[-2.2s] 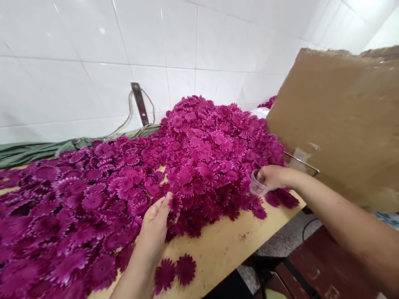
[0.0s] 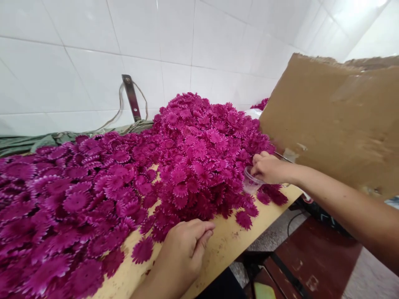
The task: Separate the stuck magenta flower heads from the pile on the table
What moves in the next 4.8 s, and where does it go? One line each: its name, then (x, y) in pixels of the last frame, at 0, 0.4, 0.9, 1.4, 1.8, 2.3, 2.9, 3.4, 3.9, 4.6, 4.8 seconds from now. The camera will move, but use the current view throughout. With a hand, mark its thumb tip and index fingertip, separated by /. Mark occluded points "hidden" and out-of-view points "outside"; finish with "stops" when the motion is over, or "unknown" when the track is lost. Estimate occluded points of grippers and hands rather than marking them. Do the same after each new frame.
magenta flower head: hidden hidden hidden hidden hidden hidden (195, 182) (192, 186) (192, 186) (200, 189) (203, 190)
left hand: (208, 232)/(218, 232) (205, 232)/(214, 234) (204, 232)/(214, 231) (200, 205)/(197, 189) (193, 190)/(197, 183) (167, 177)/(162, 163) (192, 184)/(197, 179) (193, 191)/(196, 173) (185, 176)/(189, 187) (199, 194)/(205, 184) (205, 194)/(212, 188)
right hand: (256, 177)/(255, 182) (252, 183)/(252, 185) (257, 172)/(257, 179) (211, 174)/(219, 184) (194, 183)/(195, 193) (202, 188)/(200, 192) (195, 177)/(198, 191) (196, 178)/(199, 190) (192, 190)/(197, 200) (204, 180)/(206, 195) (203, 181)/(207, 197)

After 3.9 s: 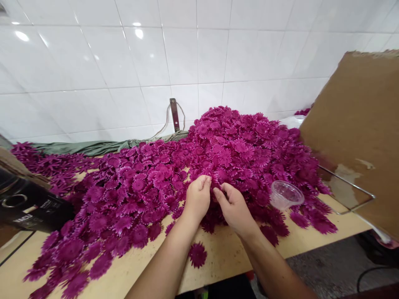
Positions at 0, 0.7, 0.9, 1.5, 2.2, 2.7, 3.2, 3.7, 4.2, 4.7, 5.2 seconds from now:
magenta flower head: (214, 187) (220, 190) (223, 192) (226, 197) (227, 195) (218, 194) hidden hidden hidden hidden hidden
left hand: (209, 178)/(211, 188) (220, 195)/(226, 187) (224, 195)/(232, 192) (221, 198)/(226, 195) (219, 193)/(218, 189) (215, 186)/(211, 200) (219, 198)/(215, 208) (210, 188)/(202, 205) (207, 185)/(211, 198) (203, 184)/(198, 202) (210, 194)/(207, 198)
right hand: (214, 189)/(217, 199) (223, 182)/(225, 197) (223, 184)/(227, 199) (229, 188)/(231, 205) (224, 195)/(223, 204) (224, 197)/(222, 190) (231, 173)/(230, 178) (227, 157)/(233, 171) (204, 188)/(206, 197) (209, 167)/(210, 162) (218, 161)/(220, 169)

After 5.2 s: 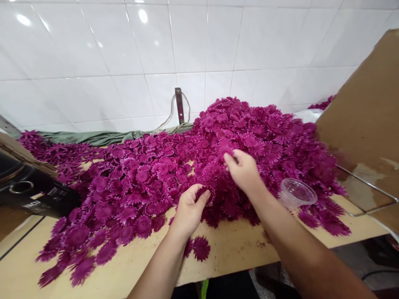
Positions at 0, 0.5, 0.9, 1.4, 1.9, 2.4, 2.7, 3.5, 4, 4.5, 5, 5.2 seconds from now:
magenta flower head: (225, 152) (191, 195) (194, 194) (209, 188) hidden hidden hidden hidden hidden hidden hidden hidden
magenta flower head: hidden hidden hidden hidden (219, 162) (212, 166) (214, 167) hidden hidden hidden hidden hidden
left hand: (217, 190)/(213, 193) (203, 178)/(210, 194) (208, 181)/(200, 196) (214, 183)/(210, 193) (208, 188)/(209, 196) (214, 178)/(214, 176) (215, 178)/(210, 172) (210, 180)/(210, 191) (215, 178)/(217, 182) (207, 170)/(207, 185) (213, 178)/(207, 191) (209, 178)/(208, 169)
right hand: (225, 156)/(228, 164) (203, 184)/(207, 188) (222, 154)/(225, 156) (210, 172)/(209, 178) (218, 162)/(221, 168) (209, 167)/(220, 179) (209, 171)/(220, 182) (219, 160)/(232, 176) (214, 171)/(223, 181) (227, 160)/(231, 158) (213, 177)/(215, 178) (214, 170)/(222, 177)

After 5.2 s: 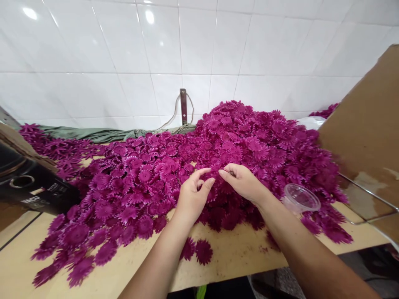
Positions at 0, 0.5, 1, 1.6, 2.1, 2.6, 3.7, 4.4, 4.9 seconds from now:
magenta flower head: hidden hidden hidden hidden hidden hidden (211, 185) (216, 174) hidden
left hand: (214, 180)/(213, 171) (200, 167)/(198, 174) (227, 180)/(229, 175) (216, 177)/(216, 173) (224, 179)/(217, 186) (213, 173)/(205, 190) (220, 183)/(217, 186) (226, 186)/(218, 191) (217, 179)/(211, 196)
right hand: (219, 172)/(226, 179) (227, 172)/(233, 178) (223, 165)/(238, 178) (220, 170)/(218, 161) (215, 175)/(219, 184) (214, 173)/(212, 166) (235, 160)/(233, 153) (216, 176)/(219, 183) (210, 189)/(209, 187)

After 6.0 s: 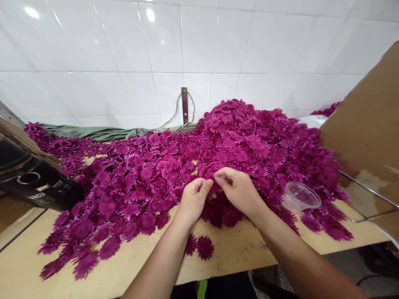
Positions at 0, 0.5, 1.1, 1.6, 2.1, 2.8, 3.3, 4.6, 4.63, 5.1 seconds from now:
magenta flower head: hidden hidden hidden hidden hidden (223, 172) (227, 177) (218, 164) (211, 163) hidden
left hand: (216, 178)/(212, 191) (216, 179)/(203, 193) (213, 178)/(204, 194) (219, 185)/(212, 192) (222, 182)/(205, 197) (218, 177)/(221, 177) (237, 184)/(237, 176) (216, 161)/(219, 170) (214, 161)/(216, 167) (199, 162)/(206, 158)
right hand: (215, 180)/(211, 182) (229, 161)/(227, 151) (211, 188)/(218, 189) (235, 163)/(236, 151) (221, 178)/(225, 180) (230, 166)/(234, 179) (231, 168)/(238, 181) (239, 170)/(245, 183) (241, 169)/(247, 183) (241, 161)/(239, 152)

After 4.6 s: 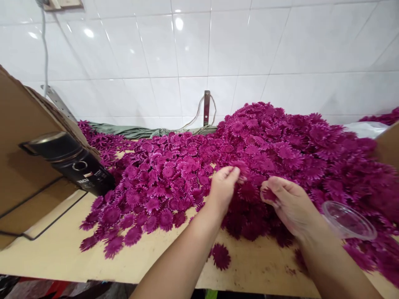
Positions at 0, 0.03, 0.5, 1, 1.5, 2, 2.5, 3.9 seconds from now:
magenta flower head: (241, 170) (233, 168) hidden hidden hidden hidden hidden hidden
magenta flower head: hidden hidden hidden (206, 171) (223, 170) (230, 186) (179, 157) hidden
left hand: (239, 168)/(242, 177) (236, 167)/(238, 173) (219, 166)/(227, 163) (202, 176)/(203, 177) (219, 181)/(227, 180) (224, 191)/(232, 186) (171, 164)/(179, 154) (256, 185)/(247, 193)
right hand: (267, 180)/(271, 195) (269, 180)/(274, 196) (268, 170)/(265, 160) (265, 184)/(260, 183) (253, 181)/(238, 189) (229, 180)/(237, 182) (183, 157)/(181, 153) (254, 171)/(261, 186)

